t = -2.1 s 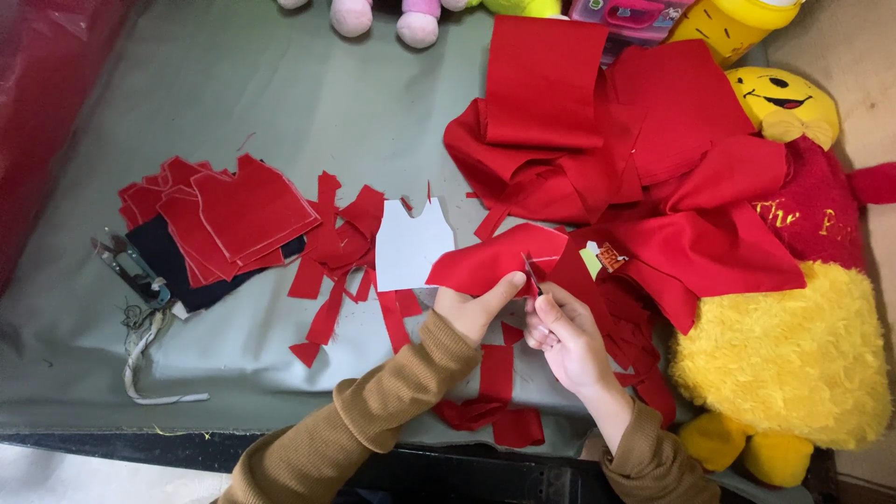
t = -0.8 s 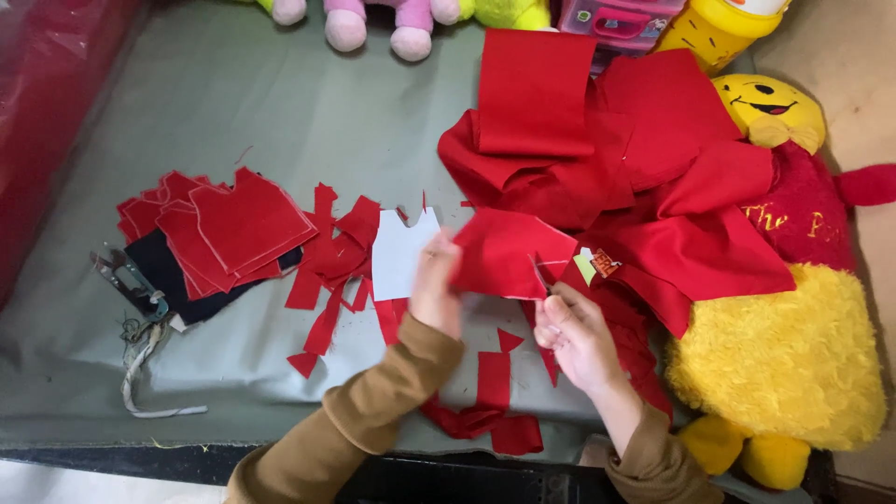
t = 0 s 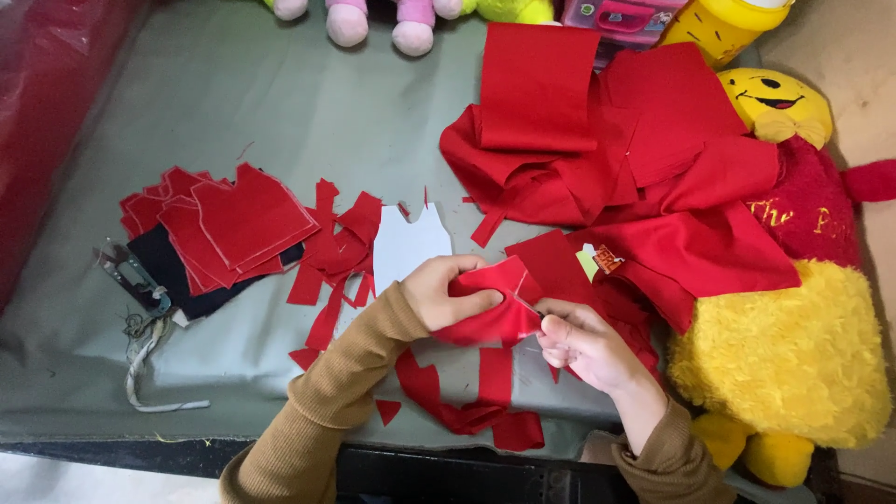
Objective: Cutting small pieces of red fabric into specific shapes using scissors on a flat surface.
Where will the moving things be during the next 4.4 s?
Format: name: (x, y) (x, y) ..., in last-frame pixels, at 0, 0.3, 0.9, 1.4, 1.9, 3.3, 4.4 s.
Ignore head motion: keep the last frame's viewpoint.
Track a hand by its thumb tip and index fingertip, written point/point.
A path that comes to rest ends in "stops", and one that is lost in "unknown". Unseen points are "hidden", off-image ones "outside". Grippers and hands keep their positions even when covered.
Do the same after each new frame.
small black scissors: (533, 311) (530, 305) (519, 320) (517, 319) (527, 306) (526, 291) (528, 285)
small red vest-shaped fabric piece: (490, 305) (493, 315) (480, 337) (481, 336) (492, 316) (500, 303) (508, 306)
left hand: (502, 304)/(498, 296) (511, 306)/(500, 300) (496, 323)/(485, 318) (498, 323)/(491, 317) (509, 307)/(504, 302) (514, 281)/(510, 276) (516, 281)/(514, 281)
right hand: (542, 319)/(547, 335) (542, 317)/(536, 333) (533, 339)/(526, 346) (530, 333)/(523, 343) (536, 327)/(524, 330) (533, 317)/(528, 324) (539, 307)/(526, 320)

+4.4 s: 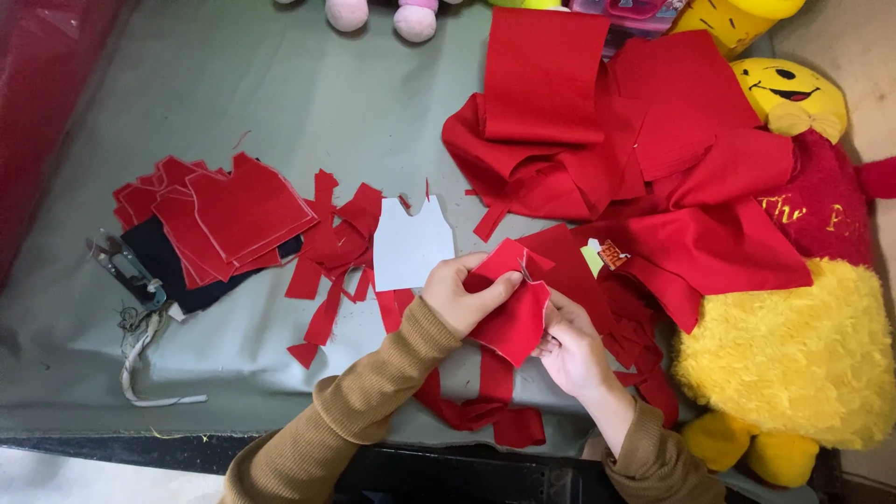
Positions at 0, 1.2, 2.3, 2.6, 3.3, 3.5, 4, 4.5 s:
small black scissors: (531, 281) (526, 274) (525, 273) (524, 274) (523, 275) (520, 273) (521, 276) (575, 252)
left hand: (519, 278)/(517, 277) (519, 272)/(513, 272) (517, 267)/(512, 269) (516, 268)/(514, 272) (515, 266)/(513, 270) (511, 268)/(508, 273) (515, 267)/(513, 272) (498, 250)/(498, 256)
right hand: (542, 303)/(529, 317) (531, 293)/(515, 299) (531, 287)/(513, 299) (528, 293)/(506, 297) (533, 290)/(507, 292) (532, 295)/(508, 299) (528, 296)/(506, 300) (575, 273)/(564, 283)

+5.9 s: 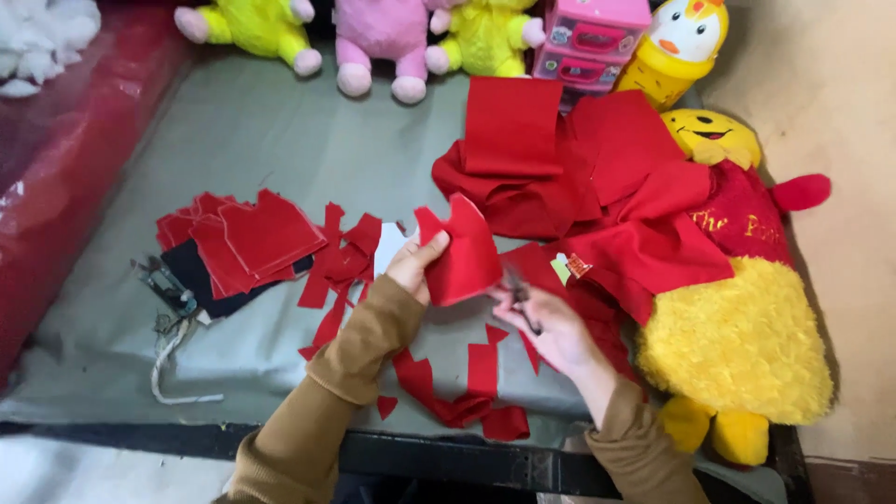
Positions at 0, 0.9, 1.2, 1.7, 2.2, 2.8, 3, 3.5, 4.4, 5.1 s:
small black scissors: (521, 297) (543, 291) (512, 302) (508, 311) (499, 299) (525, 301) (529, 301) (523, 300) (547, 281) (566, 276)
small red vest-shaped fabric piece: (461, 255) (457, 257) (467, 273) (480, 283) (460, 273) (383, 244) (455, 268) (335, 224) (308, 237) (308, 237)
long red fabric strip: (504, 168) (504, 168) (504, 168) (504, 168) (504, 168) (504, 168) (504, 168) (504, 168) (501, 172) (523, 184)
left hand: (453, 229)/(452, 229) (433, 219)/(447, 225) (456, 232)/(470, 240) (460, 241)/(485, 258) (437, 241)/(444, 268) (386, 203)/(397, 220) (452, 251)/(464, 267) (307, 207)/(307, 205) (466, 187)/(460, 179) (523, 238)/(517, 235)
right hand: (527, 303)/(510, 308) (544, 298)/(528, 303) (519, 314)/(502, 323) (512, 317)/(521, 338) (503, 307)/(488, 307) (526, 312)/(514, 307) (535, 307)/(507, 306) (520, 312)/(515, 300) (534, 283)/(551, 276) (553, 269)/(554, 280)

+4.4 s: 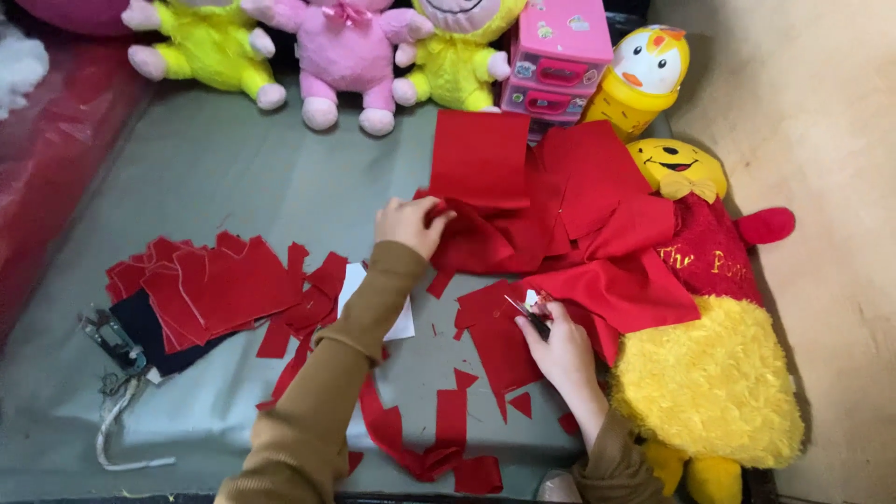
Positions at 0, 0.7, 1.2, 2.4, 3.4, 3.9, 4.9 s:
small black scissors: (531, 316) (551, 313) (559, 314) (657, 287) (491, 336) (630, 287) (639, 285)
long red fabric strip: (480, 207) (496, 231) (500, 242) (476, 264) (440, 242) (470, 261) (471, 269)
large crumpled red cloth: (623, 273) (623, 273) (623, 273) (642, 275) (536, 262) (581, 258) (644, 247)
left hand: (447, 217)/(442, 208) (501, 279)/(496, 276) (503, 307)/(497, 290) (448, 277)/(399, 234) (481, 278)/(470, 280) (489, 263)/(502, 254) (445, 287)/(402, 234)
right hand: (517, 319)/(535, 310) (535, 306)/(537, 316) (537, 321)/(546, 277) (625, 295)/(679, 303) (488, 348)/(503, 334) (586, 304)/(614, 271) (603, 286)/(640, 279)

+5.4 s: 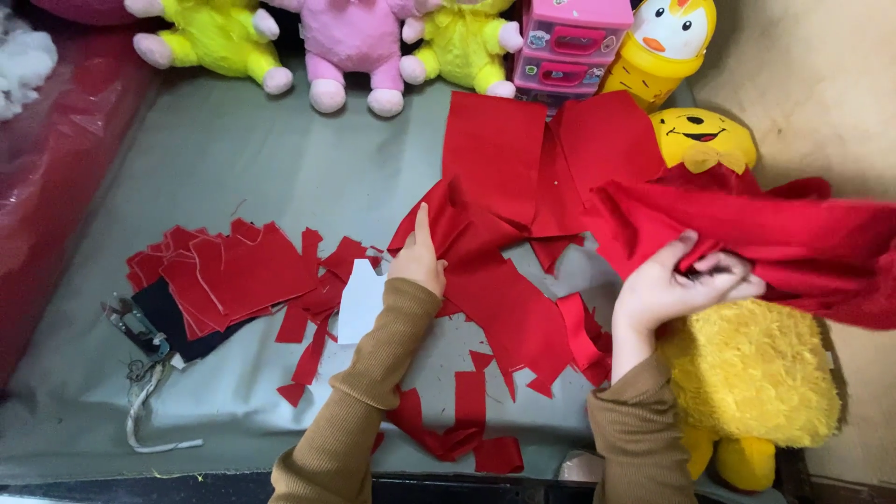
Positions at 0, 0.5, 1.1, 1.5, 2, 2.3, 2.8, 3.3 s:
small black scissors: (597, 262) (546, 269) (509, 238) (540, 262) (581, 296) (609, 318) stops
long red fabric strip: (476, 245) (479, 253) (474, 284) (496, 252) (474, 257) (491, 280) (487, 294) (478, 260)
large crumpled red cloth: (742, 245) (566, 138) stops
left hand: (443, 265)/(422, 205) (455, 252)/(460, 191) (450, 291)/(491, 245) (461, 265)/(454, 238) (445, 242)/(440, 241) (478, 277)/(480, 263) (479, 340)/(465, 337) (436, 222)/(434, 187)
right hand: (695, 236)/(704, 274) (528, 261)/(521, 268) (484, 248)/(496, 257) (542, 179)/(563, 157) (535, 259)/(550, 248) (536, 298)/(540, 266) (521, 276)/(514, 249) (550, 262)/(548, 259)

